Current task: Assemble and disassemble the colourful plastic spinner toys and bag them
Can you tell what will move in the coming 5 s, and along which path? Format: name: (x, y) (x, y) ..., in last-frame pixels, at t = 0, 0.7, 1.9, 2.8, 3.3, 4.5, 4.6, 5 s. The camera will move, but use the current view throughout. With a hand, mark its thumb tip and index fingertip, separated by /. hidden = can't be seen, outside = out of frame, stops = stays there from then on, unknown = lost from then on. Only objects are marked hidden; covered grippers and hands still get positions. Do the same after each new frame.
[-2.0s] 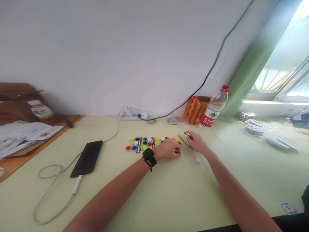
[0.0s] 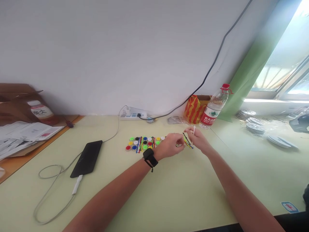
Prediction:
black spinner stick: (188, 140) (184, 137) (180, 146) stops
left hand: (186, 147)/(185, 147) (184, 153)/(182, 153) (144, 133)/(145, 129) (136, 141)/(135, 136) (127, 135)/(121, 147) (144, 150)/(135, 156) (145, 151)/(137, 157) (154, 162)/(144, 167)
right hand: (186, 131)/(185, 134) (184, 140)/(184, 136) (182, 135)/(181, 139) (181, 139)/(181, 142) (184, 134)/(188, 143) (182, 142)/(187, 148) (183, 141)/(189, 147) (182, 149)/(184, 152)

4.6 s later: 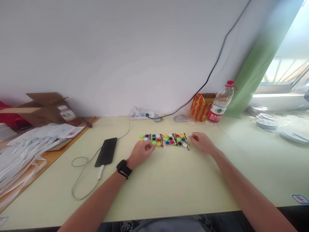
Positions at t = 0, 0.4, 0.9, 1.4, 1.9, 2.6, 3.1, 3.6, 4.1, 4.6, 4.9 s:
white spinner disc: (184, 145) (184, 145) (185, 145) (176, 152) (168, 158) (168, 158) (168, 157) (168, 157) stops
white spinner stick: hidden hidden hidden hidden hidden (190, 142) (192, 135) (168, 151) (165, 155) stops
left hand: (155, 146)/(147, 150) (163, 155)/(154, 159) (165, 159)/(157, 162) (167, 160)/(165, 155) (167, 162)/(169, 157) (167, 160)/(168, 158) (168, 159)/(168, 157) (168, 160)/(163, 159) (168, 159)/(168, 158) (168, 158)/(170, 157) (169, 160)/(168, 160)
right hand: (190, 137)/(195, 142) (188, 144)/(191, 147) (187, 145)/(188, 147) (177, 153)/(178, 154) (191, 139)/(191, 140) (195, 139)/(195, 140) (195, 135)/(197, 137) (172, 150)/(171, 153) (168, 154)/(169, 154) (170, 153)/(171, 154) (172, 154)/(171, 156)

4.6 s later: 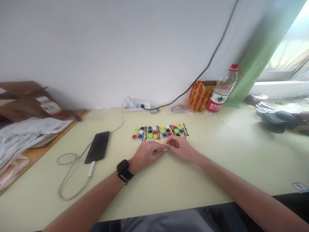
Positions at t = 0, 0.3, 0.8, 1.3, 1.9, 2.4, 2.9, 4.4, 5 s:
white spinner stick: (164, 148) (164, 148) (164, 148) (164, 148) (164, 148) (163, 152) hidden (204, 129) (204, 129)
left hand: (165, 151)/(166, 150) (166, 153)/(165, 153) (165, 150)/(165, 143) (162, 144)/(162, 139) (161, 142)/(162, 141) (161, 142)/(163, 142) (161, 143)/(163, 143) (162, 147)/(164, 149) (162, 147)/(164, 148)
right hand: (167, 146)/(168, 147) (169, 146)/(168, 149) (171, 142)/(171, 131) (171, 141)/(185, 149) (168, 149)/(164, 148) (168, 152)/(169, 153) (187, 128)/(187, 128) (187, 134)/(187, 134) (184, 131)/(183, 132)

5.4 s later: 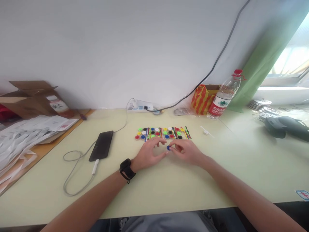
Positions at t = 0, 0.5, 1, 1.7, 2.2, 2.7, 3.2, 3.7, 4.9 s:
blue spinner disc: (169, 148) (166, 153) stops
blue spinner stick: (188, 139) (188, 139) (188, 139) (190, 134) (184, 129) (163, 153) (163, 150) (163, 152) (166, 152)
left hand: (167, 153)/(167, 144) (168, 156)/(168, 154) (167, 156)/(168, 155) (168, 156)/(169, 151) (161, 141)/(153, 147) (157, 138)/(149, 146) (146, 138)/(154, 134) (166, 153)/(169, 153) (159, 142)/(162, 144)
right hand: (172, 150)/(171, 150) (188, 136)/(187, 137) (191, 137)/(188, 137) (189, 131)/(191, 135) (186, 130)/(188, 133) (167, 151)/(166, 152) (167, 153)/(169, 152) (167, 152)/(169, 149) (174, 169)/(182, 183)

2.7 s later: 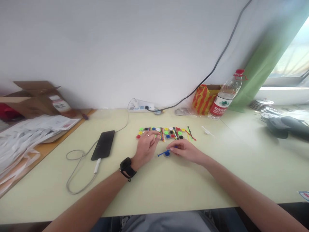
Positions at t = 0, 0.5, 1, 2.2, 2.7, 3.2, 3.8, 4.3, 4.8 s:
blue spinner disc: (167, 153) (167, 153) (168, 152) (167, 152) (167, 152) (167, 152) (175, 142) hidden hidden
blue spinner stick: (164, 153) (164, 150) (164, 152) (167, 152) (167, 152) (167, 152) (172, 142) (201, 129) hidden
left hand: (158, 137)/(150, 146) (147, 137)/(156, 133) (167, 152)/(170, 152) (160, 142)/(163, 143) (157, 141)/(163, 139) (150, 139)/(160, 141) (149, 137)/(158, 135) (155, 139)/(161, 138) (150, 141)/(160, 143)
right hand: (169, 150)/(168, 152) (168, 152)/(171, 151) (169, 152)/(170, 148) (175, 168)/(183, 183) (175, 145)/(177, 154) (172, 146)/(170, 145) (177, 143)/(176, 145) (206, 131)/(205, 131) (194, 135)/(193, 137)

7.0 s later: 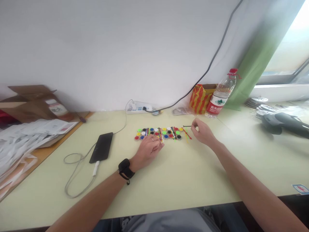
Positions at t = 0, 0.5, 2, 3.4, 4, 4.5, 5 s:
black spinner disc: (179, 137) (179, 137) (179, 137) (167, 158) stops
black spinner stick: (188, 126) (184, 133) (167, 148) (167, 155) stops
left hand: (162, 144)/(154, 152) (155, 143)/(162, 144) (166, 153)/(167, 151) (165, 157)/(167, 156) (165, 153)/(166, 154) (168, 154)/(167, 147) (161, 142)/(160, 140)
right hand: (193, 127)/(192, 127) (189, 133)/(186, 134) (169, 151)/(168, 150) (170, 156)/(171, 158) (170, 152)/(171, 154) (169, 153)/(171, 153) (177, 147)/(175, 137)

